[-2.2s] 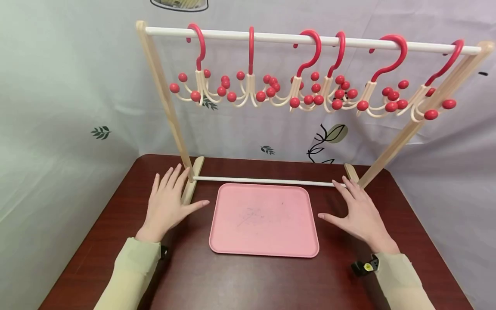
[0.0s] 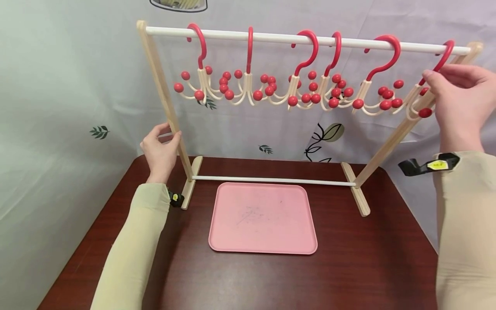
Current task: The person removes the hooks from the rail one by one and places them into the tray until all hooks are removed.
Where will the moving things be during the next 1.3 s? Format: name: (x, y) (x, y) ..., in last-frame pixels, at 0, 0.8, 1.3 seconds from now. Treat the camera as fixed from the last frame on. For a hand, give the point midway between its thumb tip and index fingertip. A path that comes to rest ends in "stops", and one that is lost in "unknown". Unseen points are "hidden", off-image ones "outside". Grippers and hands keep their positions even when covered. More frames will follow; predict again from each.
red and cream multi-prong hook: (419, 89) (427, 83) (430, 76)
right hand: (441, 64) (454, 54) (458, 49)

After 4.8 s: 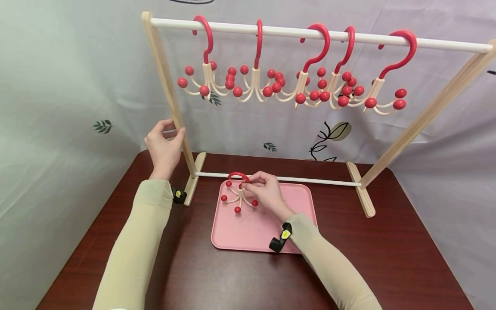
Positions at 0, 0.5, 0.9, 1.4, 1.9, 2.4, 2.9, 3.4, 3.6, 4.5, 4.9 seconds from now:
red and cream multi-prong hook: (378, 84) (378, 84) (378, 84) (378, 84) (378, 84) (378, 84) (378, 84) (378, 84) (378, 84) (380, 83) (386, 77)
right hand: (241, 185) (241, 184) (248, 174) (279, 170) (304, 173) (345, 160) (404, 124) (421, 71) (416, 60) (403, 55) (413, 48)

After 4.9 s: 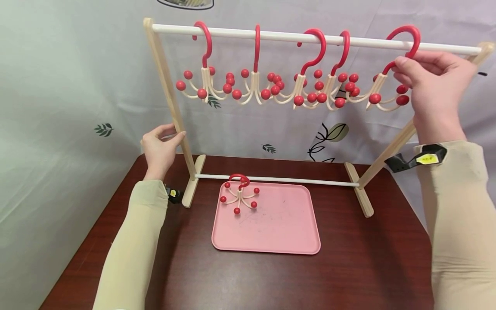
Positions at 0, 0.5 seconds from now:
red and cream multi-prong hook: (381, 79) (397, 77)
right hand: (405, 51) (428, 46)

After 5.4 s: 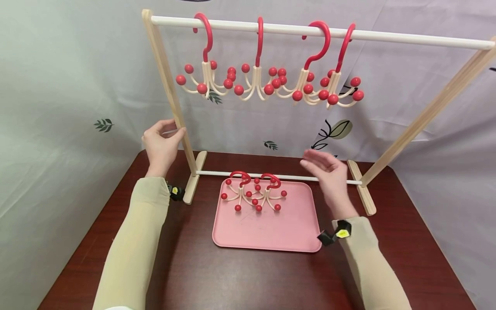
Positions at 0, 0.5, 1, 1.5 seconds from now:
right hand: (303, 157) (362, 109) (373, 59) (345, 51)

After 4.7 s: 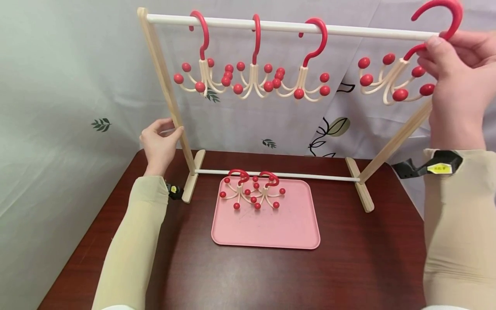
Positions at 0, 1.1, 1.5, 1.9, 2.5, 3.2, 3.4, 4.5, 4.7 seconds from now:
red and cream multi-prong hook: (400, 66) (332, 153) (312, 178) (304, 187) (296, 190) stops
right hand: (441, 33) (349, 142) (323, 169) (313, 180) (304, 182) (302, 182) (302, 182) (349, 104) (351, 84)

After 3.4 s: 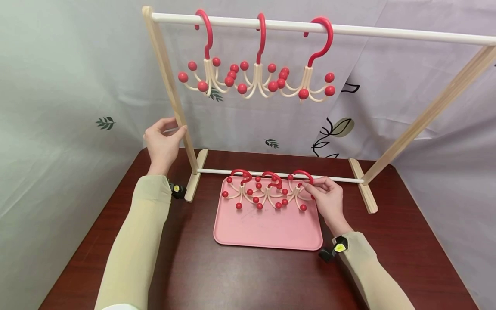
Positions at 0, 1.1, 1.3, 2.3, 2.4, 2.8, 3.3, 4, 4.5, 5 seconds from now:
red and cream multi-prong hook: (308, 71) (308, 71) (308, 71) (308, 71) (308, 71) (307, 72) (321, 65) (335, 65) (320, 92) (300, 125)
right hand: (305, 183) (355, 105) (358, 85) (325, 44) (323, 45) (322, 44) (337, 35) (358, 35) (339, 69) (316, 107)

